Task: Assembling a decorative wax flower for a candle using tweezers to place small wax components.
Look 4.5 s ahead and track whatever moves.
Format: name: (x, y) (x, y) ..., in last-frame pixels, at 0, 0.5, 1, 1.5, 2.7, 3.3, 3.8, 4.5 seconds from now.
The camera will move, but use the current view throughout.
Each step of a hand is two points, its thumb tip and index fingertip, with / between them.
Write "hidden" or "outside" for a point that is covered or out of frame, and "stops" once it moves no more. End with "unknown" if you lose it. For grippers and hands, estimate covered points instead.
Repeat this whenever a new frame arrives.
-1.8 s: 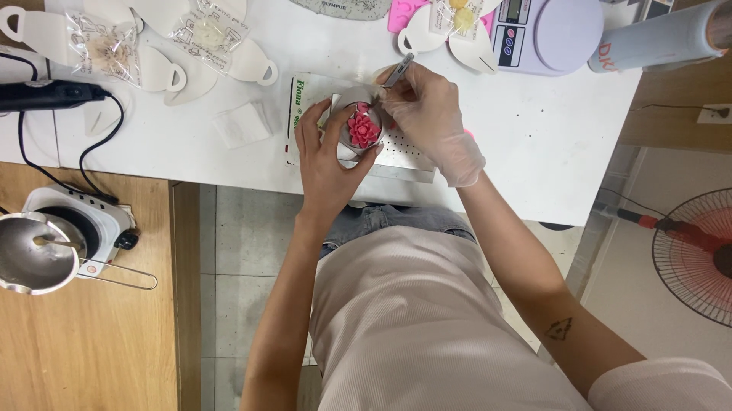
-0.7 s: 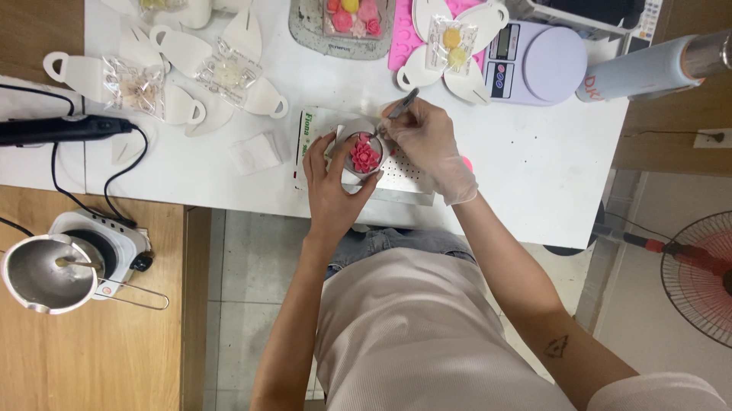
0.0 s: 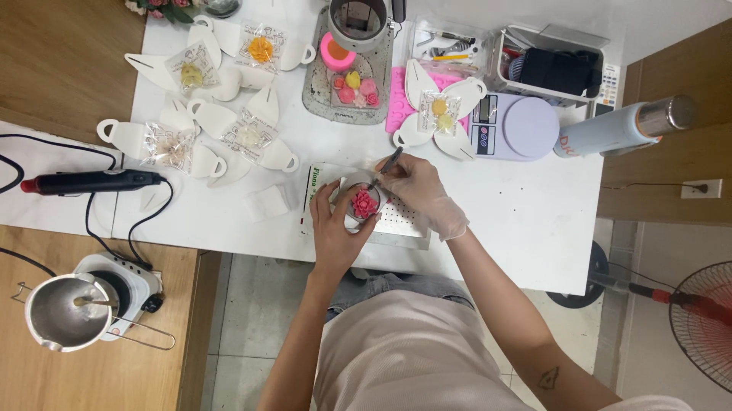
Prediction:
metal tweezers: (385, 167) (374, 160) (370, 155) (395, 144) (437, 153) (404, 149) (402, 154) (425, 169)
small pink wax petal: (365, 190) (365, 190) (365, 190) (365, 190) (365, 190) (365, 190) (367, 195) (358, 204)
left hand: (378, 216)/(361, 188) (368, 210)/(348, 182) (344, 185)/(334, 167) (370, 201)/(351, 173) (372, 201)/(358, 167) (370, 196)/(363, 166) (369, 182)/(366, 173) (362, 182)/(360, 182)
right hand: (382, 178)/(381, 171) (372, 172)/(373, 169) (366, 168)/(364, 159) (387, 158)/(384, 150) (423, 155)/(417, 169) (402, 149)/(399, 179) (402, 156)/(400, 184) (419, 167)/(405, 177)

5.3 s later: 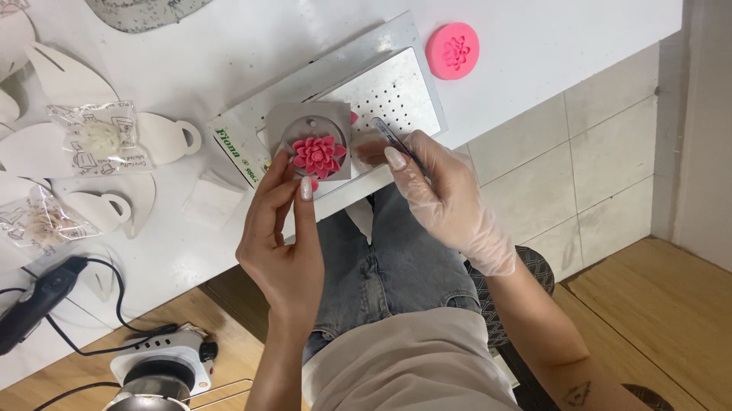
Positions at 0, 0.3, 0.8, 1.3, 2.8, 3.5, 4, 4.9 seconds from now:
metal tweezers: (400, 148) (392, 157) (394, 156) (407, 145) (438, 136) (409, 157) (404, 172) hidden
small pink wax petal: (313, 184) (315, 184) (319, 182) (323, 183) hidden (322, 199) (324, 180) (327, 145)
left hand: (306, 187)/(304, 178) (308, 186)/(305, 175) (312, 187)/(310, 173) (315, 189)/(314, 178) (321, 223)/(323, 202) (331, 223)/(316, 198) (334, 219)/(328, 198) (352, 220)/(302, 180)
right hand: (391, 157)/(377, 155) (382, 165)/(368, 148) (382, 165)/(364, 151) (393, 153)/(376, 153) (415, 163)/(420, 149) (379, 181)/(385, 167) (380, 194)/(386, 175) unknown

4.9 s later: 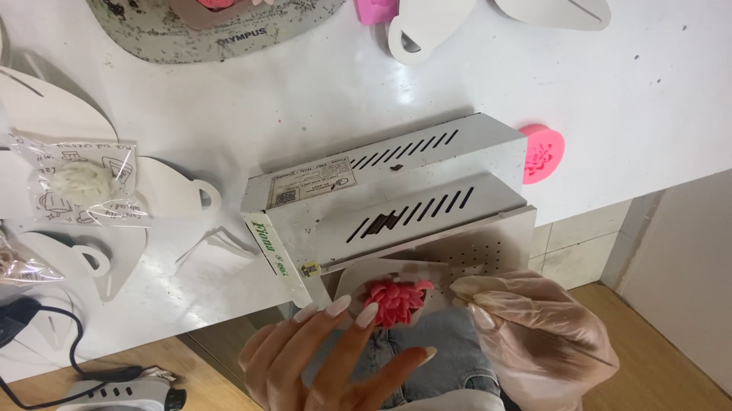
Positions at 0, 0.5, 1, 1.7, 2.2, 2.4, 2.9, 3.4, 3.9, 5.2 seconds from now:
metal tweezers: hidden hidden hidden (525, 354) (508, 342) (532, 344) (509, 333) (514, 333) (557, 342) (502, 319)
left hand: (424, 357)/(375, 321) (416, 336)/(372, 312) (416, 334)/(371, 311) (415, 327)/(369, 295) (411, 323)/(367, 303) (412, 324)/(365, 306) (416, 324)/(370, 314) stops

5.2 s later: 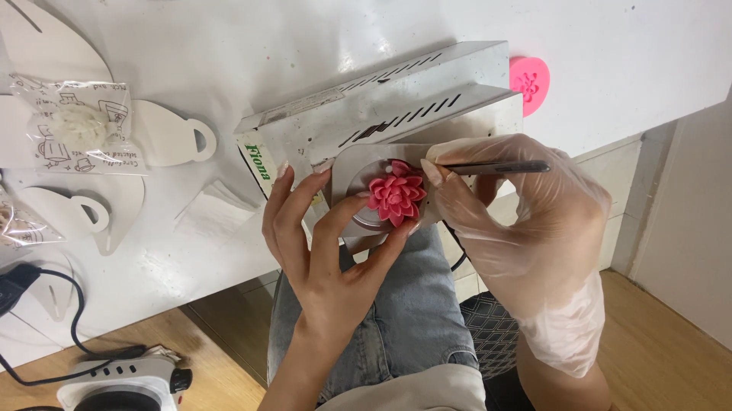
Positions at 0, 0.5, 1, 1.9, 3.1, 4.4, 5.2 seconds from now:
metal tweezers: (483, 168) (496, 171) (529, 188) (550, 202) (492, 205) (459, 174) (434, 180)
small pink wax petal: (400, 168) (402, 168) (421, 162) hidden hidden (391, 209) (367, 182)
left hand: (410, 225)/(361, 200) (408, 224)/(356, 197) (409, 211)/(377, 171) (422, 172)/(422, 167) (392, 259)/(366, 226) (387, 242)/(364, 212) (399, 238)/(380, 229)
right hand: (430, 170)/(447, 152) (439, 178)/(453, 158) (472, 171)/(498, 169) (486, 195)/(527, 189) (472, 231)/(456, 210) (428, 204)/(424, 188) (404, 190)/(402, 180)

